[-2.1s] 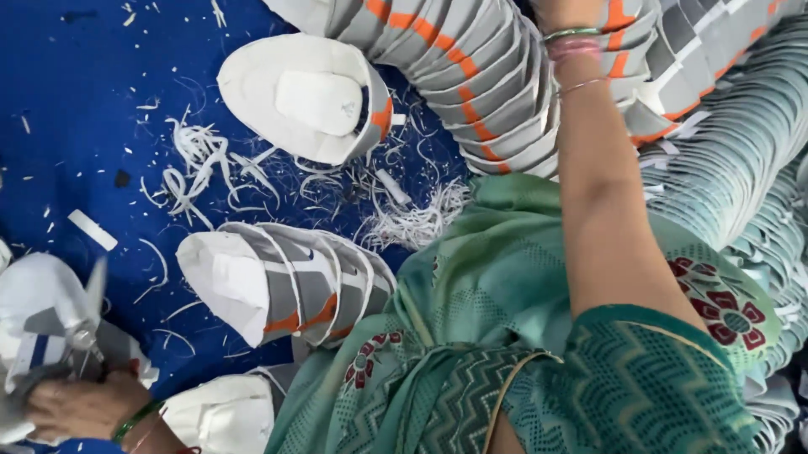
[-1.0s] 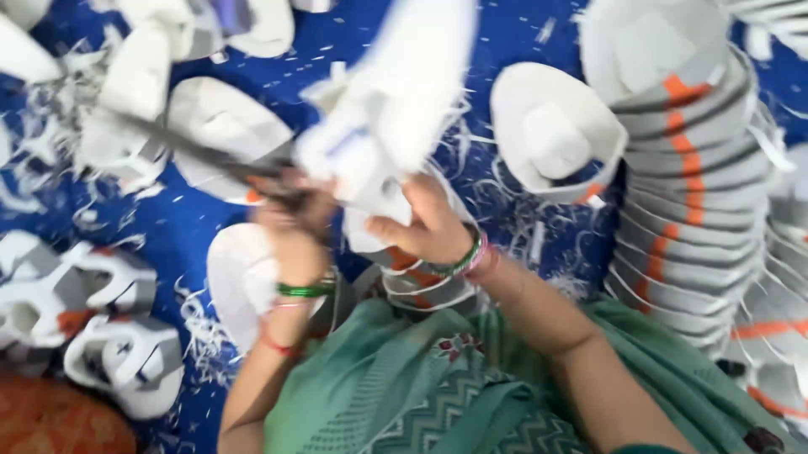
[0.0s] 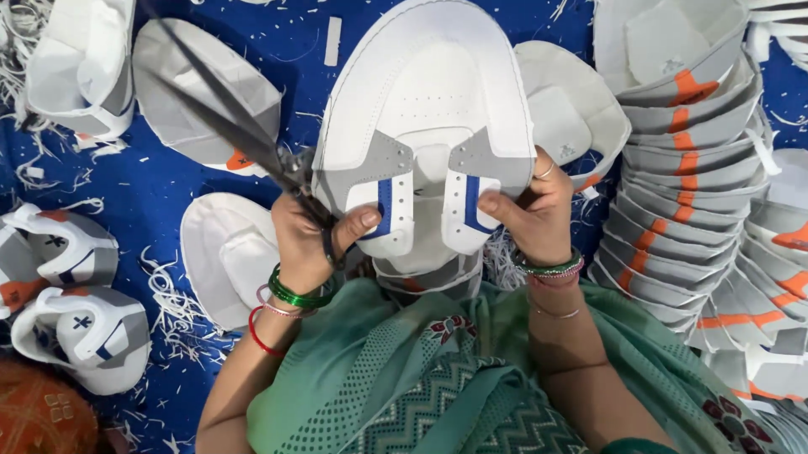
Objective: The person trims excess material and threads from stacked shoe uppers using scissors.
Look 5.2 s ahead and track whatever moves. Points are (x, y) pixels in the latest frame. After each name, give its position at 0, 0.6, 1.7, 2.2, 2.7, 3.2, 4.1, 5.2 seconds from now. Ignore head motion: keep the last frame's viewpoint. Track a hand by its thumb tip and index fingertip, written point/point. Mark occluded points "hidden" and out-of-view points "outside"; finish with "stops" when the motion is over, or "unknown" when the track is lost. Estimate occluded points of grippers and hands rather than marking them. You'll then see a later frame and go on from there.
large metal scissors: (280, 164) (156, 131) (104, 109) (250, 149) (244, 155) (223, 167) (157, 160) outside
white and grey shoe upper: (427, 139) (355, 141) (620, 43) (620, 43) (620, 43) (620, 43) hidden hidden
white and grey shoe upper: (208, 95) (208, 95) (267, 116) (395, 141) (401, 143) (359, 157) hidden (638, 38)
left hand: (375, 213)/(344, 174) (249, 153)/(253, 144) (199, 159)/(224, 133) (342, 209)/(329, 181) (340, 211)/(322, 175) (323, 245)/(301, 174) (175, 177)/(204, 149) outside
right hand: (478, 198)/(494, 162) (421, 225)/(396, 201) (394, 163)/(366, 151) (463, 144)/(464, 128) (471, 154)/(474, 137) (414, 245)/(392, 226) unknown

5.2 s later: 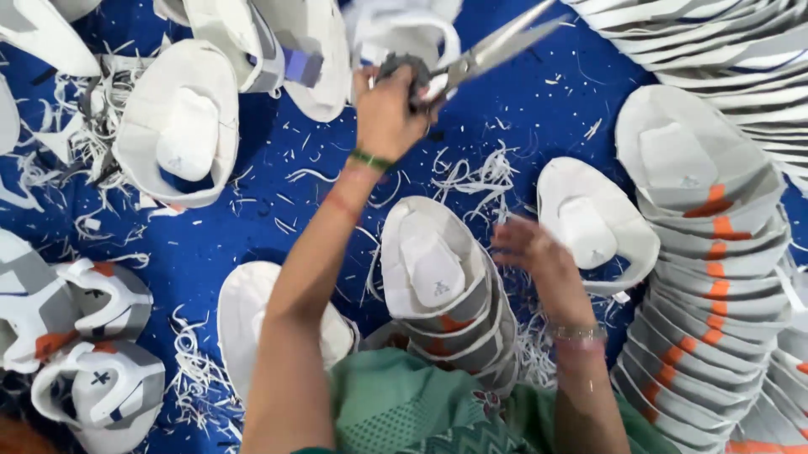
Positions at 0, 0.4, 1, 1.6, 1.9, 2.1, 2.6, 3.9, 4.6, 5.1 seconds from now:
large metal scissors: (461, 69) (342, 246) (305, 259) (300, 243) (244, 226) (215, 218) (212, 247) hidden (316, 261) (335, 259)
white and grey shoe upper: (404, 35) (445, 193) (446, 232) (430, 224) (378, 242) (354, 238) (519, 198) (660, 188) stops
white and grey shoe upper: (177, 124) (177, 124) (177, 124) (177, 124) (177, 124) (177, 124) (177, 124) hidden (433, 254) (449, 260)
left hand: (438, 115)/(421, 92) (389, 296)/(367, 258) (394, 311)/(381, 261) (363, 307)/(350, 251) (316, 272)/(324, 254) (307, 280)/(296, 265) (244, 259)/(255, 248) (198, 217)/(193, 212) (366, 308)/(349, 285) (381, 311)/(367, 289)
right hand: (525, 243)/(501, 224) (502, 247)/(479, 205) (499, 323)/(502, 281) (427, 331)/(415, 307) (407, 354)/(394, 331) (406, 348)/(389, 326) (526, 259)/(522, 242) (338, 382)/(323, 361) (502, 273)/(491, 256) (522, 278)/(510, 267)

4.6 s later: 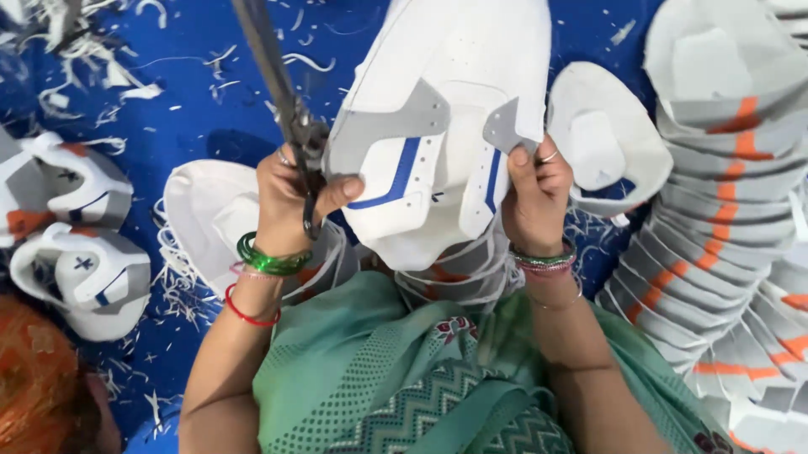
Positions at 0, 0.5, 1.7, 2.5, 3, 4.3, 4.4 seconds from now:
large metal scissors: (297, 126) (319, 124) (236, 88) (296, 119) (286, 107) (354, 112) (320, 110)
white and grey shoe upper: (439, 126) (460, 133) (436, 116) (466, 151) (453, 106) (561, 245) (544, 197)
left hand: (357, 187)/(338, 160) (375, 191)/(359, 165) (346, 184)/(343, 133) (395, 197)/(386, 178) (389, 178)/(365, 160) (382, 188)/(418, 174) (392, 210)/(412, 174)
right hand: (519, 153)/(507, 133) (541, 161)/(528, 148) (589, 189)/(609, 136) (531, 188)/(578, 133) outside (548, 205)/(571, 158) (585, 174)/(573, 135)

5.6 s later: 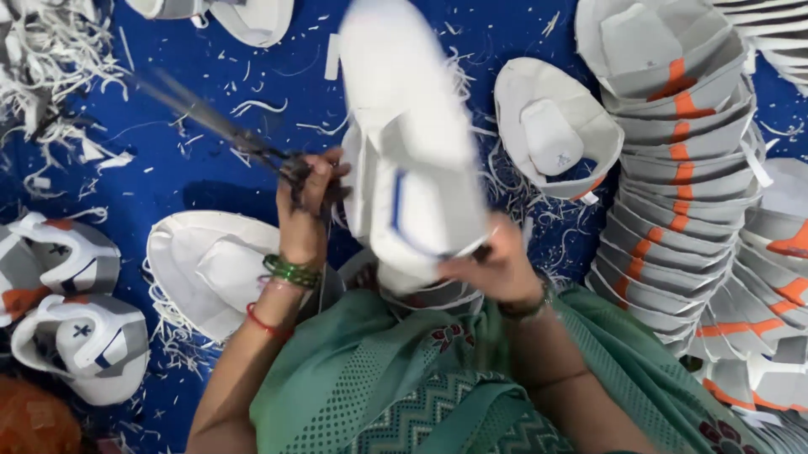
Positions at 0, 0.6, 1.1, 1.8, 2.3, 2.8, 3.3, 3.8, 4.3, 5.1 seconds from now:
large metal scissors: (246, 143) (215, 136) (199, 140) (201, 151) (340, 177) outside (161, 110) (311, 187) (329, 171) (265, 144)
white and grey shoe upper: (410, 145) (384, 141) (392, 126) (664, 35) (685, 60) stops
white and grey shoe upper: (164, 8) (164, 8) (164, 8) (164, 8) (164, 8) outside (362, 111) (463, 167) (475, 170) (416, 155)
left hand: (321, 180)/(326, 167) (315, 186)/(313, 146) (308, 206)/(320, 184) (290, 187)/(281, 168) (364, 209)/(336, 183) (224, 1)/outside (245, 165)/(259, 111) (391, 244)/(375, 193) (402, 235)/(388, 190) (362, 214)/(359, 184)
right hand: (450, 262)/(436, 205) (431, 257)/(411, 234) (431, 233)/(417, 214) (608, 77)/(626, 83) (573, 121)/(581, 103) (499, 205)/(492, 177) (451, 169)/(428, 140) (511, 204)/(521, 167) (530, 197)/(536, 163) (528, 201)/(536, 171)

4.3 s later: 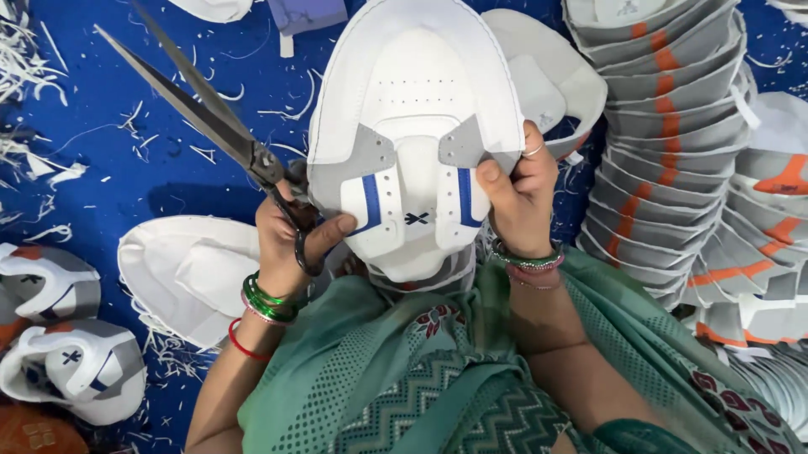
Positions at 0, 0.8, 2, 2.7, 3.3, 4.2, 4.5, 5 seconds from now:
large metal scissors: (263, 164) (184, 143) (56, 159) outside (41, 81) (242, 197) (248, 203) (167, 137)
white and grey shoe upper: (414, 141) (353, 129) (328, 96) (367, 212) hidden hidden hidden hidden
white and grey shoe upper: hidden hidden hidden outside (322, 220) (397, 161) (385, 165) (297, 162)
left hand: (355, 221)/(335, 176) (308, 205)/(300, 173) (175, 166)/(175, 153) outside (181, 165)/(167, 139) (342, 230)/(326, 188) (343, 232)/(318, 182) (251, 212)/(271, 170)
right hand: (483, 162)/(488, 125) (477, 167)/(480, 133) (360, 194)/(343, 180) (360, 272)/(352, 264) (397, 197)/(394, 170) (486, 153)/(483, 135) (482, 160)/(480, 137) (371, 235)/(336, 223)

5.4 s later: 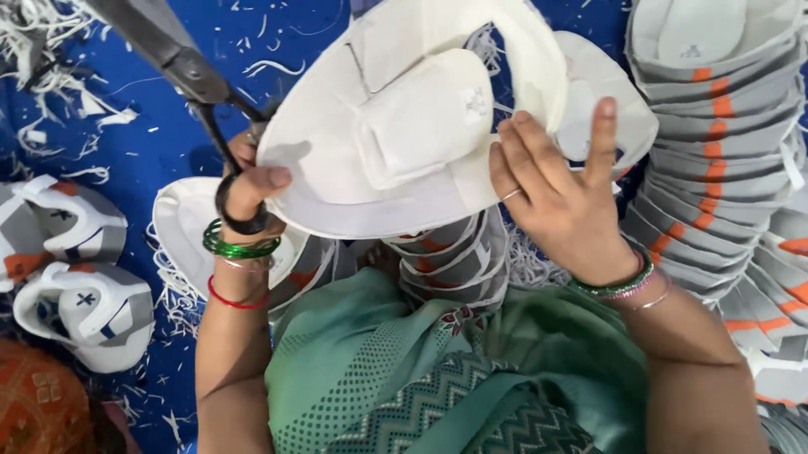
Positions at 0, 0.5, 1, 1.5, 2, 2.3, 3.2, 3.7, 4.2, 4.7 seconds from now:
large metal scissors: (196, 76) (153, 70) (135, 80) (175, 82) (187, 109) (182, 141) (272, 153) (277, 152) (175, 110) (169, 103)
white and grey shoe upper: (414, 116) (428, 120) outside outside stops
white and grey shoe upper: hidden hidden hidden hidden outside (365, 141) (441, 157) (434, 159) (356, 140) (358, 153)
left hand: (280, 178)/(303, 126) (258, 180)/(275, 114) (187, 145)/(249, 114) (257, 148)/(288, 123) (268, 157)/(276, 130) (320, 201)/(273, 118) (372, 226)/(365, 188) (368, 223)/(363, 188) (317, 189)/(297, 193) (272, 186)/(293, 131)
right hand: (513, 164)/(501, 144) (517, 169)/(499, 133) (632, 32)/(629, 22) outside outside (351, 100)/(328, 92) (529, 177)/(520, 165) (556, 160)/(527, 158) (556, 447)/(553, 415) (608, 366)/(576, 352)

